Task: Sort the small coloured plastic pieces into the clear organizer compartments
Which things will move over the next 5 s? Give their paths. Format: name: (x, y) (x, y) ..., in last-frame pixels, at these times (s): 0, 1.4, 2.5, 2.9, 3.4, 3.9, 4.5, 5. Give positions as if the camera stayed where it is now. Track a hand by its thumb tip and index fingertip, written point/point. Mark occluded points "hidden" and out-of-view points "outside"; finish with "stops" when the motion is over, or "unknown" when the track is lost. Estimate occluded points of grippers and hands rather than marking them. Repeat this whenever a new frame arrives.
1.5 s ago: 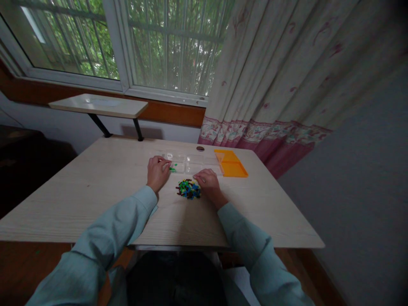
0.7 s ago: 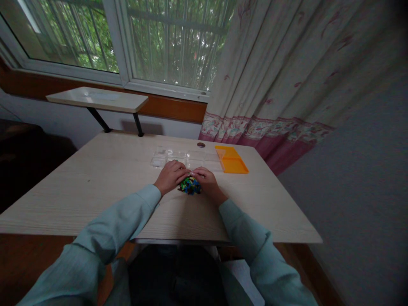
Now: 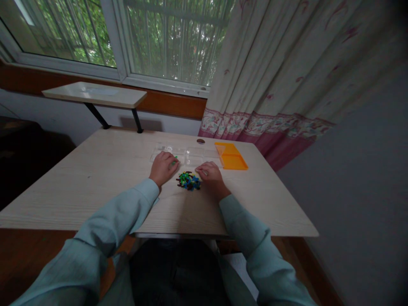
left hand: (179, 163)/(178, 162) (174, 158)/(173, 160) (191, 173)/(191, 170) (191, 174)/(190, 171) (178, 161)/(177, 161) (171, 156)/(170, 158) (170, 156)/(169, 156) (173, 159)/(176, 157)
right hand: (197, 170)/(195, 171) (196, 172)/(197, 174) (194, 169)/(194, 171) (192, 170)/(191, 172) (199, 172)/(198, 172) (200, 178)/(199, 179) (200, 174)/(199, 175) (197, 171)/(196, 172)

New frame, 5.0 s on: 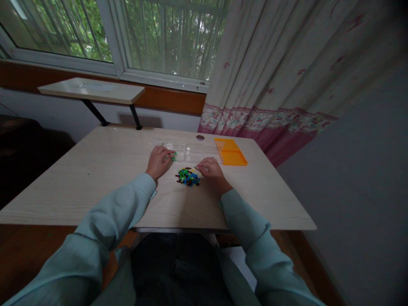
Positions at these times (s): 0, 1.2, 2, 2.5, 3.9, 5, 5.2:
left hand: (173, 155)/(175, 153) (188, 167)/(187, 168) (176, 154)/(177, 157) (178, 155)/(177, 157) (173, 150)/(173, 151) (189, 166)/(192, 161) (188, 166)/(192, 163)
right hand: (196, 167)/(196, 168) (190, 167)/(189, 168) (176, 184)/(182, 166) (178, 180)/(182, 169) (184, 171)/(182, 170) (191, 163)/(189, 164) (191, 163)/(188, 165)

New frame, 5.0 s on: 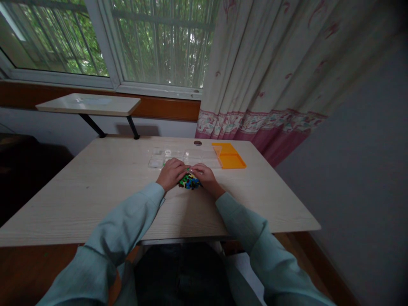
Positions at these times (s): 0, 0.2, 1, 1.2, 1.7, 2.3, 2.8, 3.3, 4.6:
left hand: (188, 172)/(191, 168) (188, 173)/(191, 169) (170, 160)/(171, 157) (170, 160)/(171, 158) (171, 161)/(171, 158) (182, 168)/(184, 165) (185, 170)/(184, 169) (172, 159)/(171, 163) (172, 160)/(170, 160)
right hand: (190, 169)/(188, 170) (190, 169)/(187, 171) (187, 182)/(186, 178) (186, 180)/(187, 180) (187, 175)/(186, 176) (190, 170)/(188, 172) (191, 170)/(188, 172) (189, 176)/(187, 174) (190, 170)/(190, 172)

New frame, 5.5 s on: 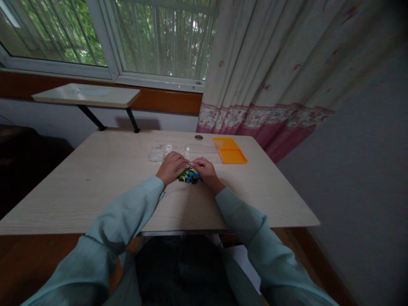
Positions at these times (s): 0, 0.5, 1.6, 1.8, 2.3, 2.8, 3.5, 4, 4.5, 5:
pile of small coloured plastic pieces: (189, 176) (189, 176) (189, 176) (189, 176) (189, 176) (189, 176) (184, 175) (181, 176) (185, 174) (185, 174)
left hand: (189, 167)/(189, 163) (185, 163)/(185, 162) (172, 154)/(171, 153) (171, 154)/(170, 153) (170, 155)/(171, 151) (186, 165)/(189, 161) (174, 154)/(173, 153) stops
right hand: (191, 163)/(191, 165) (191, 163)/(189, 166) (182, 178)/(181, 177) (183, 179)/(181, 177) (185, 170)/(184, 170) (190, 162)/(188, 164) (179, 176)/(183, 167) (175, 182)/(183, 168) (180, 179)/(186, 166) (202, 159)/(202, 159)

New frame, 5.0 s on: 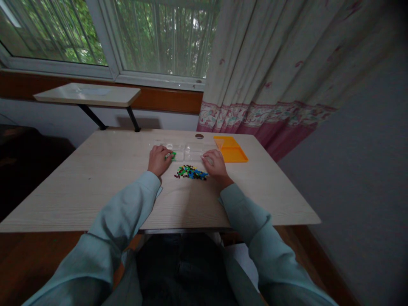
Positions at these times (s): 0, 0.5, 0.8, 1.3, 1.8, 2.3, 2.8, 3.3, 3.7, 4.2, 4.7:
left hand: (173, 155)/(173, 153) (177, 159)/(180, 157) (181, 166)/(183, 164) (173, 177)/(174, 179) (185, 165)/(186, 161) (188, 166)/(188, 164) (176, 155)/(175, 156) (172, 153)/(170, 154) (172, 152)/(171, 154) (171, 154)/(171, 154) (184, 160)/(186, 157)
right hand: (202, 158)/(202, 158) (192, 168)/(191, 167) (185, 171)/(184, 170) (185, 170)/(185, 170) (190, 161)/(190, 164) (190, 163)/(190, 165) (195, 164)/(194, 165) (189, 170)/(188, 168) (189, 170)/(189, 170) (194, 161)/(193, 164) (194, 160)/(194, 161)

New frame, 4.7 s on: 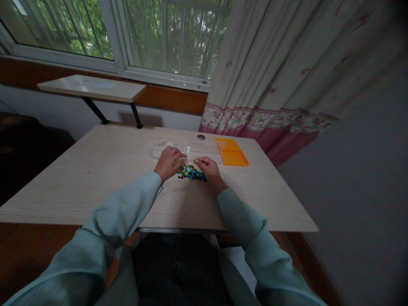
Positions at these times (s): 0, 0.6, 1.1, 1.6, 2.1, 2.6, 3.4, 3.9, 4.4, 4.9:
left hand: (185, 160)/(187, 157) (191, 165)/(190, 163) (186, 160)/(184, 161) (176, 152)/(175, 155) (175, 152)/(174, 154) (174, 151)/(176, 152) (188, 161)/(189, 162) (190, 162)/(190, 166) (187, 159)/(187, 162) (172, 149)/(172, 150)
right hand: (195, 160)/(195, 161) (192, 162)/(191, 165) (191, 166)/(189, 166) (192, 168)/(191, 168) (194, 163)/(194, 164) (197, 160)/(195, 160) (193, 162)/(191, 157) (193, 163)/(188, 157) (192, 165)/(187, 155) (190, 169)/(188, 169)

